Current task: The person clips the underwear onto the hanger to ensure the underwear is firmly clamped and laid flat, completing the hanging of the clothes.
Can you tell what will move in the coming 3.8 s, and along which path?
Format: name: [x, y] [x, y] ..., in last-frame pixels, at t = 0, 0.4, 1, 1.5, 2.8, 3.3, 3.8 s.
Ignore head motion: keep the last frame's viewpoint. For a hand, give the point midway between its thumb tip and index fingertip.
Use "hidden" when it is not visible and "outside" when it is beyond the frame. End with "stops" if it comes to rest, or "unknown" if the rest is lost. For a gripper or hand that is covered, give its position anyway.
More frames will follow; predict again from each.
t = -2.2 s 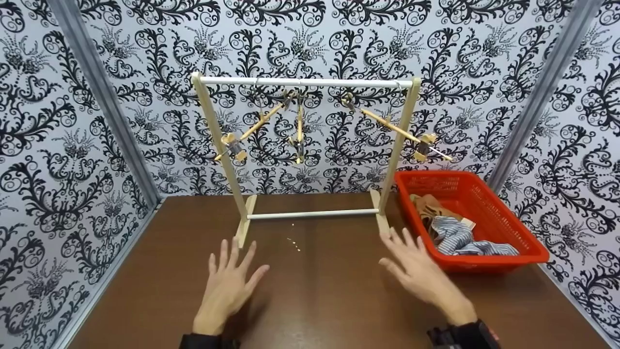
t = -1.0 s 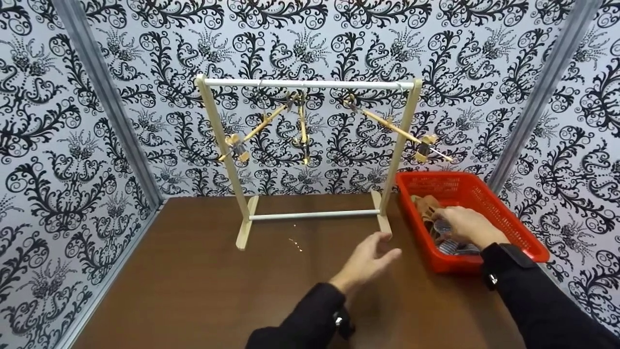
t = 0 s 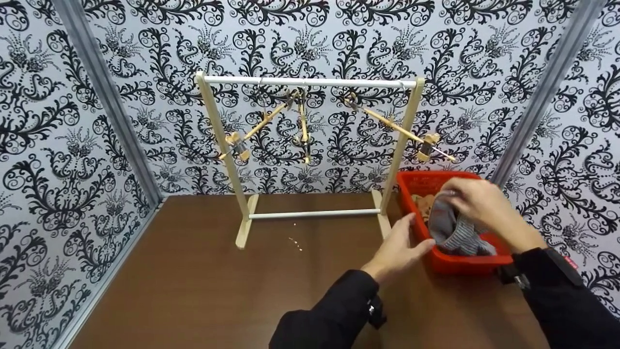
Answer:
striped boxer shorts: [455, 231] [435, 225] [403, 224] [355, 241] [329, 261] [323, 267] [322, 273]
left hand: [426, 229] [410, 221] [347, 218] [290, 210] [262, 231] [265, 238] [270, 248]
right hand: [446, 199] [438, 174] [451, 170] [437, 191] [394, 224] [380, 234] [371, 241]

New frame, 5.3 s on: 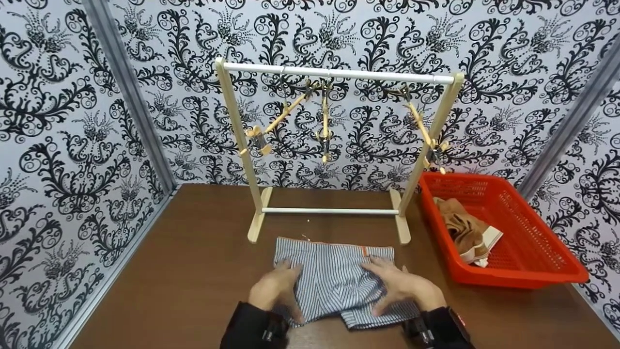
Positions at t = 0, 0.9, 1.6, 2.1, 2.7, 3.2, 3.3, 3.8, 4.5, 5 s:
left hand: [304, 295] [305, 284] [312, 290] [316, 288] [317, 287] [308, 252] [296, 233] [254, 164] [252, 144] [247, 139]
right hand: [369, 292] [366, 282] [365, 291] [366, 289] [366, 292] [358, 274] [351, 261] [310, 180] [285, 120] [278, 117]

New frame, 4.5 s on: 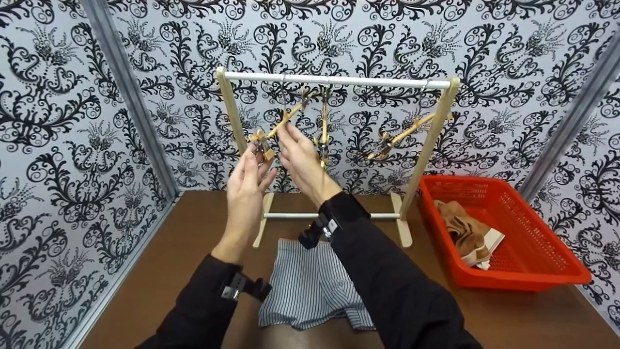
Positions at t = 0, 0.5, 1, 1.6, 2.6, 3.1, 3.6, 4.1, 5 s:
wooden clip hanger: [283, 122] [280, 119] [269, 115] [260, 154] [293, 210] [318, 215] [324, 237] [330, 244] [330, 220]
left hand: [253, 150] [248, 146] [240, 152] [247, 202] [279, 255] [270, 215] [287, 212] [289, 226] [280, 216]
right hand: [285, 127] [278, 124] [267, 122] [257, 167] [295, 221] [329, 233] [346, 249] [349, 255] [378, 223]

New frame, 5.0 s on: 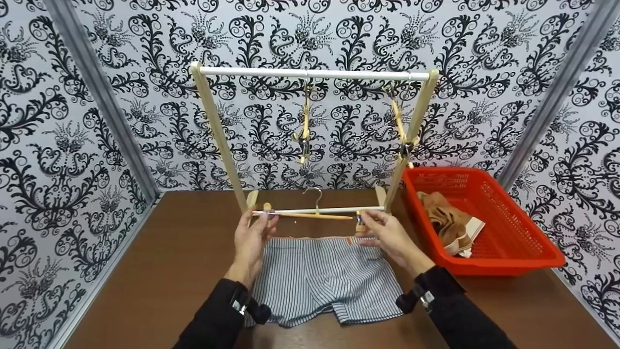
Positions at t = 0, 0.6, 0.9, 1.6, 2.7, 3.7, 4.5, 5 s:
striped boxer shorts: [322, 280] [322, 280] [322, 280] [322, 280] [322, 280] [322, 280] [322, 270] [324, 268]
wooden clip hanger: [316, 216] [322, 231] [323, 233] [322, 227] [323, 233] stops
left hand: [264, 214] [277, 234] [281, 235] [279, 229] [284, 231] [272, 243] stops
right hand: [363, 217] [366, 224] [365, 228] [365, 222] [364, 231] [364, 231] [295, 228] [288, 234]

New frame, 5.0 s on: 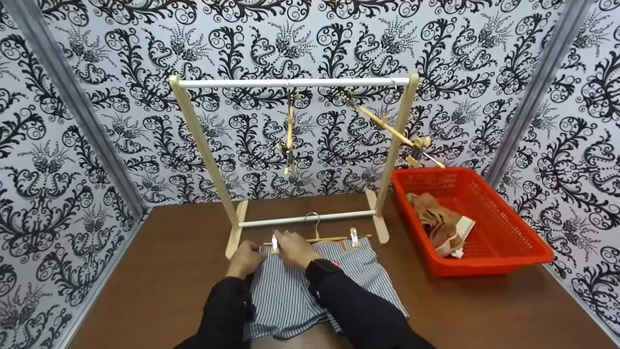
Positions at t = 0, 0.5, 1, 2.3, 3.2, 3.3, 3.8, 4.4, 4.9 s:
left hand: [266, 256] [266, 257] [267, 260] [269, 254] [270, 251] [270, 249] [268, 243] [268, 245] [264, 247]
right hand: [279, 244] [280, 247] [276, 244] [273, 237] [274, 232] [274, 233] [271, 231] [270, 235] [300, 225]

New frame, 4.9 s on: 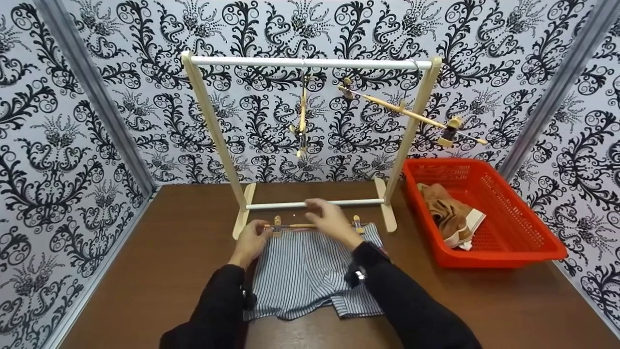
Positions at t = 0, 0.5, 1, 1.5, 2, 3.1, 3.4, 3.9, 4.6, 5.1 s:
striped boxer shorts: [316, 273] [322, 273] [329, 271] [339, 273] [347, 273] [345, 274] [345, 274] [341, 269] stops
left hand: [271, 230] [273, 218] [321, 222] [357, 228] [358, 224] [358, 225] [360, 225] [360, 207] [361, 206] [358, 202]
right hand: [308, 211] [361, 206] [374, 230] [377, 234] [374, 239] [373, 237] [368, 238] [372, 223] [368, 219] [366, 219]

